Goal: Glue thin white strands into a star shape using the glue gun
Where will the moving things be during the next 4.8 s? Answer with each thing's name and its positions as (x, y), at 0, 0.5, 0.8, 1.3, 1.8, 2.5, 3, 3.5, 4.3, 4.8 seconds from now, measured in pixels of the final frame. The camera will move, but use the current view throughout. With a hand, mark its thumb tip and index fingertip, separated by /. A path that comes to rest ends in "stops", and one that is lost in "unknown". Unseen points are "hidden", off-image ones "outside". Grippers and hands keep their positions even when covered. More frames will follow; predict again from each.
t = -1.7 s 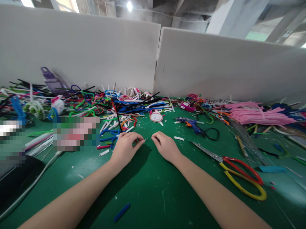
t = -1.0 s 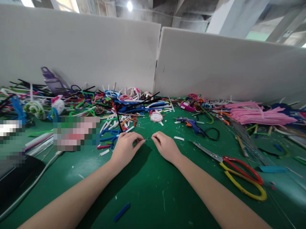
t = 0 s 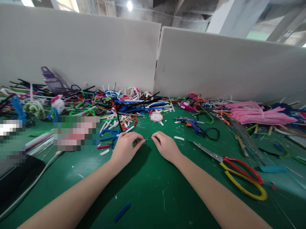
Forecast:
left hand: (144, 140)/(144, 140) (144, 140)/(143, 140) (144, 141)/(144, 141) (144, 141)/(143, 140) (144, 140)/(143, 138) (145, 142)/(145, 129) stops

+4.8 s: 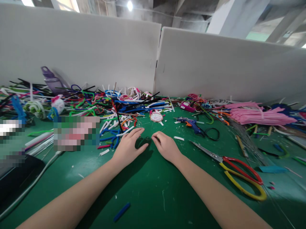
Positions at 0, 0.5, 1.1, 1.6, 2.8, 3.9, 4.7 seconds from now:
blue hot glue gun: (190, 123) (190, 123) (190, 123) (190, 123) (190, 123) (190, 122) (193, 117)
right hand: (154, 138)/(152, 139) (154, 137)/(152, 139) (154, 138)/(152, 139) (153, 138)/(155, 131) (189, 126)/(197, 123) (186, 125)/(196, 127) (190, 122)/(197, 121)

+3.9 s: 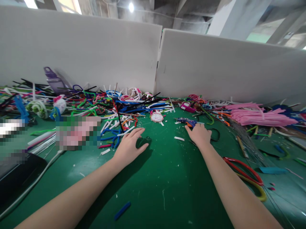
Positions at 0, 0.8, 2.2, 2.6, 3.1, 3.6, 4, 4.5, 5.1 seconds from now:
blue hot glue gun: (190, 123) (193, 117) (179, 118) (174, 121) (169, 125) (169, 128) stops
right hand: (186, 125)/(196, 127) (191, 122)/(197, 121) (178, 126)/(186, 118) (175, 129)/(180, 120) (172, 133)/(175, 124) (171, 137)/(174, 127) (170, 138)/(171, 130) stops

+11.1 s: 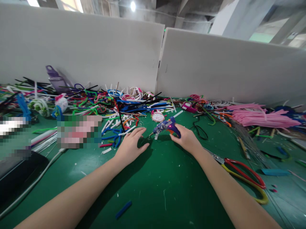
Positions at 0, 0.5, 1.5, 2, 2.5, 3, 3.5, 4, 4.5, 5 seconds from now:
blue hot glue gun: (169, 125) (172, 122) (168, 128) (168, 127) (168, 127) (168, 127) (168, 127) (168, 127) (174, 125) (189, 120)
right hand: (172, 134)/(172, 125) (172, 133)/(175, 122) (171, 138)/(172, 127) (172, 137)/(172, 127) (172, 137)/(172, 127) (172, 137)/(171, 127) (172, 136)/(172, 127) (172, 137)/(172, 127) (175, 137)/(178, 124) (187, 128)/(195, 121)

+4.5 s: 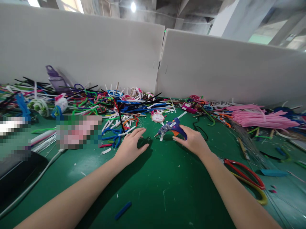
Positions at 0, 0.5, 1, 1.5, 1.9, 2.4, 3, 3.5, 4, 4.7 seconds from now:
blue hot glue gun: (174, 126) (189, 120) (190, 123) (186, 123) stops
right hand: (175, 137)/(177, 125) (187, 128)/(194, 121) (189, 129)/(195, 128) (184, 127)/(190, 127) (176, 117)/(178, 112) (152, 123)/(152, 122) (149, 122)/(150, 123) (152, 121)/(153, 121) (151, 121)/(151, 123) (172, 113)/(170, 115)

